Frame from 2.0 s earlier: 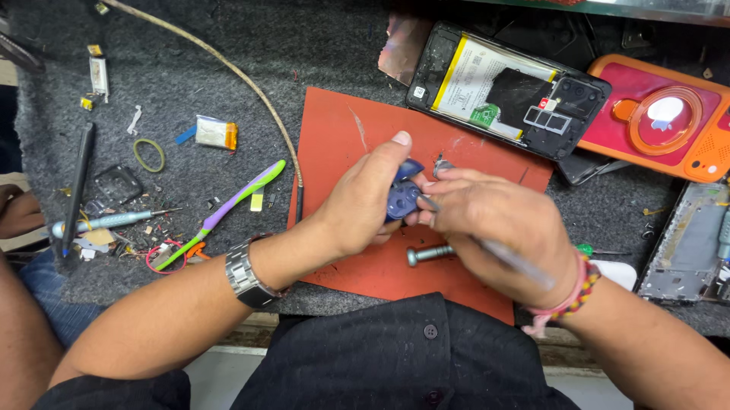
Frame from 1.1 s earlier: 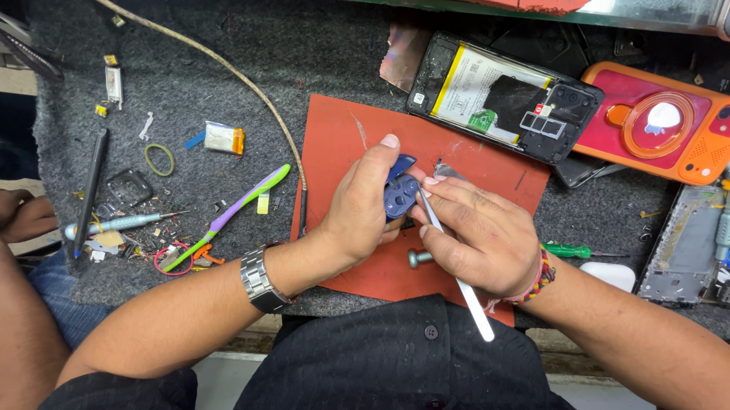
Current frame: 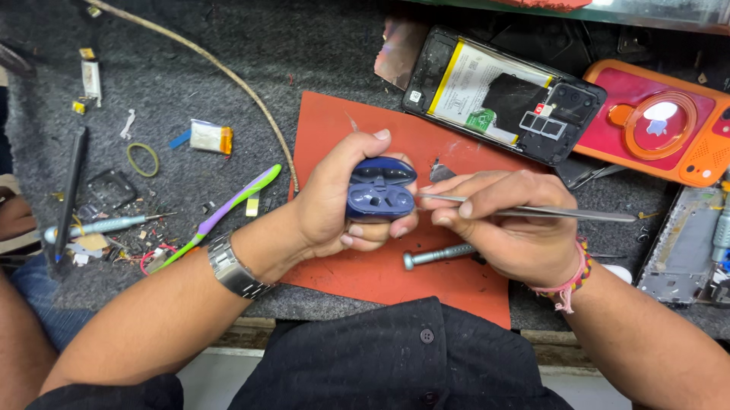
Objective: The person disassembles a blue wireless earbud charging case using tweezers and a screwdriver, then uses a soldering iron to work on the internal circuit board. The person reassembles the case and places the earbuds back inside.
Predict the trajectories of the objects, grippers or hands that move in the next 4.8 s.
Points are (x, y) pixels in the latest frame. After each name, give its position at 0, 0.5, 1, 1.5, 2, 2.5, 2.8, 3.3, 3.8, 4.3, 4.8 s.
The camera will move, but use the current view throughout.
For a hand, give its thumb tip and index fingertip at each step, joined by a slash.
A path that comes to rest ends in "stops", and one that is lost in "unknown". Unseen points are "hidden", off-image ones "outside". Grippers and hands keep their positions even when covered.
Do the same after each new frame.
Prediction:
blue earbud case inner tray with lid and battery: (381, 190) (383, 194) (384, 195) (384, 190) (384, 185) (384, 190) (390, 194) (389, 177) (390, 175) (389, 176) (392, 206)
blue earbud case outer shell: (380, 208) (380, 212) (381, 211) (379, 208) (378, 203) (379, 204) (383, 208) (386, 195) (387, 194) (388, 194) (389, 219)
silver metal tweezers: (527, 210) (525, 212) (517, 230) (518, 186) (521, 196) (510, 212) (487, 208) (468, 261) (465, 261) (463, 264) (568, 181)
left hand: (379, 129)/(406, 191) (385, 132)/(410, 197) (389, 140)/(410, 199) (390, 135)/(411, 202) (390, 128)/(409, 191) (390, 136)/(411, 196) (399, 147)/(407, 211) (388, 127)/(411, 188) (383, 123)/(409, 183) (382, 127)/(410, 180) (397, 151)/(417, 206)
right hand: (445, 216)/(468, 211) (449, 224)/(467, 217) (438, 231)/(458, 225) (437, 213)/(463, 204) (460, 207)/(476, 194) (446, 224)/(463, 213) (432, 223)/(445, 221) (413, 223)/(437, 227) (424, 219)/(436, 226) (421, 223)/(433, 228) (489, 198)/(519, 181)

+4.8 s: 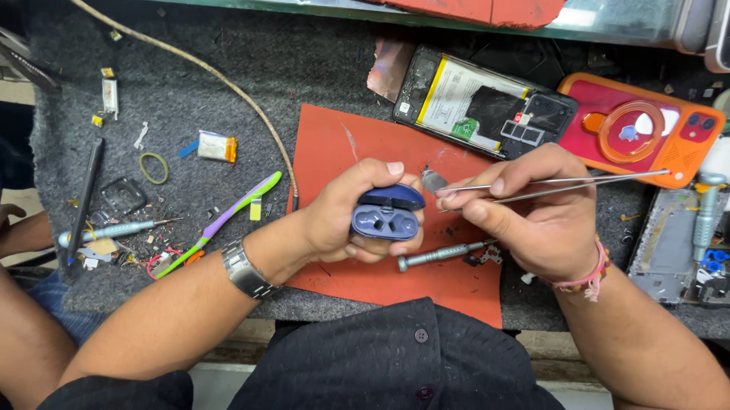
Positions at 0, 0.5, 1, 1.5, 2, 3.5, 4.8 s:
blue earbud case inner tray with lid and battery: (388, 213) (394, 199) (400, 208) (404, 208) (408, 207) (401, 197) (379, 215)
blue earbud case outer shell: (384, 225) (394, 214) (397, 221) (397, 224) (400, 222) (393, 218) (379, 229)
silver metal tweezers: (552, 186) (527, 243) (513, 236) (510, 236) (505, 230) (475, 279) (536, 205)
left hand: (392, 161)/(411, 213) (381, 143)/(424, 193) (395, 158)/(422, 209) (400, 160)/(409, 218) (406, 162)/(410, 218) (387, 156)/(412, 205) (371, 159)/(405, 216)
right hand: (479, 203)/(506, 186) (442, 241)/(469, 225) (433, 241)/(456, 224) (430, 246)/(454, 229) (431, 237)/(449, 228) (407, 248)/(423, 244) (476, 219)/(495, 204)

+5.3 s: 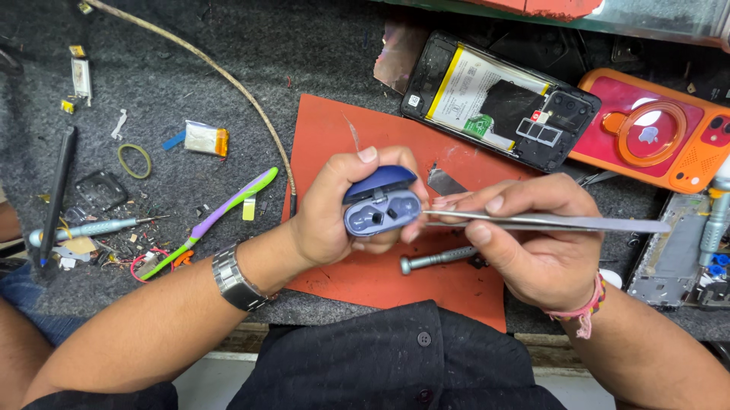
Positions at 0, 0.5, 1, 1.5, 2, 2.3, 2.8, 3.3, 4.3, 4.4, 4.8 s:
blue earbud case inner tray with lid and battery: (381, 203) (376, 194) (376, 189) (382, 190) (390, 194) (389, 198) (392, 196) (378, 201) (378, 204) (376, 204) (384, 207)
blue earbud case outer shell: (382, 216) (377, 203) (376, 196) (381, 197) (387, 199) (387, 202) (390, 201) (378, 206) (377, 209) (376, 209) (383, 212)
silver metal tweezers: (546, 221) (534, 179) (457, 214) (447, 219) (441, 217) (438, 216) (431, 207) (427, 207) (430, 210) stops
left hand: (369, 147)/(412, 196) (354, 165)/(404, 171) (356, 174)/(400, 155) (367, 187)/(395, 162) (397, 210)/(398, 164) (398, 215)/(397, 167) (400, 210)/(396, 167) (373, 207)/(391, 167) (362, 205)/(390, 177) (360, 202)/(391, 177) (371, 209)/(399, 179)
right hand: (482, 225)/(501, 207) (509, 185)/(490, 190) (453, 203)/(437, 231) (441, 213)/(425, 236) (433, 215)/(432, 233) (428, 213)/(427, 224) (417, 201)/(417, 224) (419, 206)/(427, 232) (419, 203)/(430, 241) (419, 202)/(431, 243) (423, 209)/(432, 242)

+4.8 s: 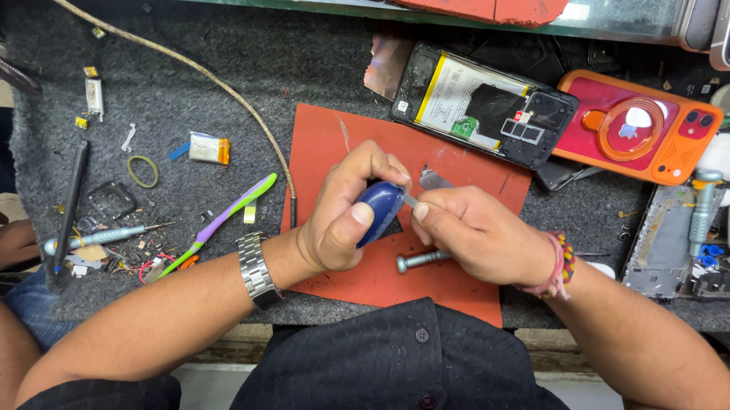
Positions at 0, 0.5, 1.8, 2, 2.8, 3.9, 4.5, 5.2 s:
blue earbud case inner tray with lid and battery: (380, 210) (368, 184) (376, 187) (378, 187) (392, 190) (379, 170) (376, 176) (387, 186)
blue earbud case outer shell: (380, 214) (366, 190) (376, 201) (378, 201) (391, 204) (387, 187) (384, 191) (390, 202)
silver metal tweezers: (431, 214) (507, 165) (515, 204) (512, 203) (486, 232) (450, 240) (498, 199) (503, 207)
left hand: (367, 211)/(394, 183) (346, 167)/(381, 156) (356, 126)/(408, 181) (359, 125)/(408, 181) (373, 137)/(408, 183) (392, 154)/(396, 192) (386, 163)/(400, 191) (408, 184)/(398, 212)
right hand: (419, 212)/(430, 244) (511, 142)/(485, 160) (445, 208)/(454, 196) (440, 205)/(444, 194) (428, 220)/(429, 215) (407, 197)/(410, 198) (445, 186)/(446, 174) (445, 213)/(444, 203)

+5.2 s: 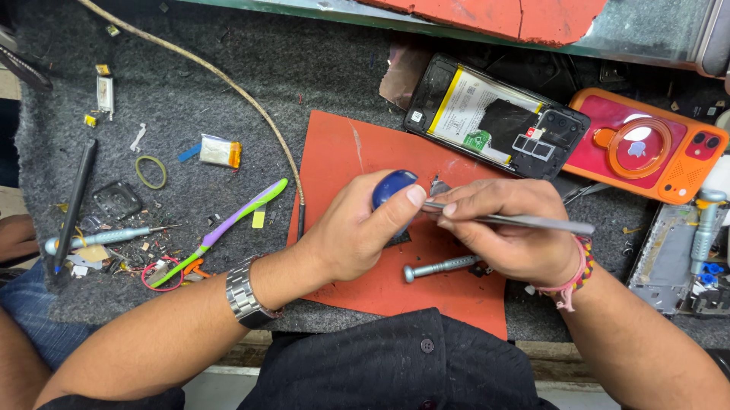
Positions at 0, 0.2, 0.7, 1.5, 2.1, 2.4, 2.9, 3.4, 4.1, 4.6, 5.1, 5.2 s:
blue earbud case inner tray with lid and battery: (395, 194) (391, 192) (386, 191) (385, 189) (381, 181) (384, 178) (399, 198) (408, 221) (431, 205) (449, 175) (452, 187) (443, 193)
blue earbud case outer shell: (397, 210) (395, 210) (393, 208) (391, 205) (391, 199) (393, 196) (396, 207) (399, 229) (386, 228) (362, 159) (348, 164) (346, 166)
silver metal tweezers: (509, 219) (481, 253) (464, 258) (472, 241) (467, 242) (492, 219) (433, 223) stops
left hand: (416, 193)/(404, 220) (410, 184)/(401, 215) (398, 175)/(403, 213) (394, 171)/(404, 213) (393, 178)/(408, 210) (402, 188)/(405, 207) (420, 220)/(408, 240) (408, 203)/(402, 246) (398, 179)/(406, 238) (399, 163)/(383, 134) (425, 224)/(422, 139) (435, 245)/(429, 147)
right hand: (450, 222)/(450, 213) (433, 226)/(432, 225) (416, 227)/(426, 227) (418, 221)/(427, 218) (416, 213)/(427, 212) (480, 201)/(481, 211) (414, 272)/(421, 163) (412, 246)/(434, 216) (436, 231)/(449, 189) (475, 171)/(458, 158) (477, 182)/(439, 164) (463, 189)/(425, 171)

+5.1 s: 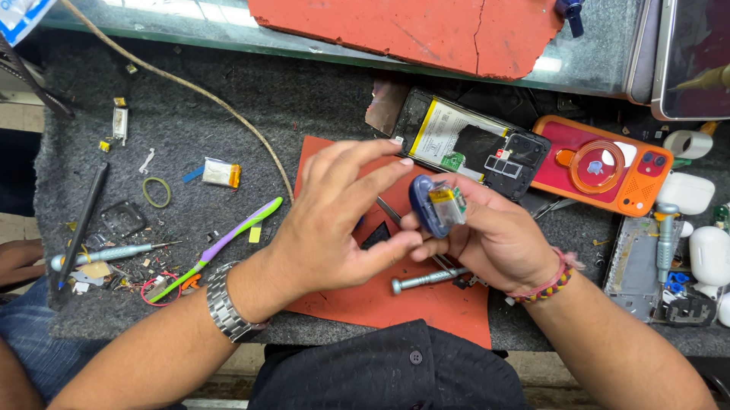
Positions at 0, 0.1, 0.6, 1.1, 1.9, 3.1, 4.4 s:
blue earbud case inner tray with lid and battery: (437, 206) (429, 212) (413, 217) (419, 225) (405, 233) (404, 236) (396, 222)
blue earbud case outer shell: (339, 185) (336, 186) (322, 190) stops
left hand: (411, 240)/(405, 161) (421, 259)/(412, 168) (409, 250)/(417, 177) (408, 253)/(429, 192) (413, 259)/(412, 211) (421, 266)/(409, 211) (413, 264)/(403, 190)
right hand: (459, 201)/(424, 186) (447, 208)/(411, 193) (440, 213)/(420, 192) (435, 231)/(423, 206) (421, 252)/(415, 214) (428, 240)/(409, 219) (435, 244)/(434, 196)

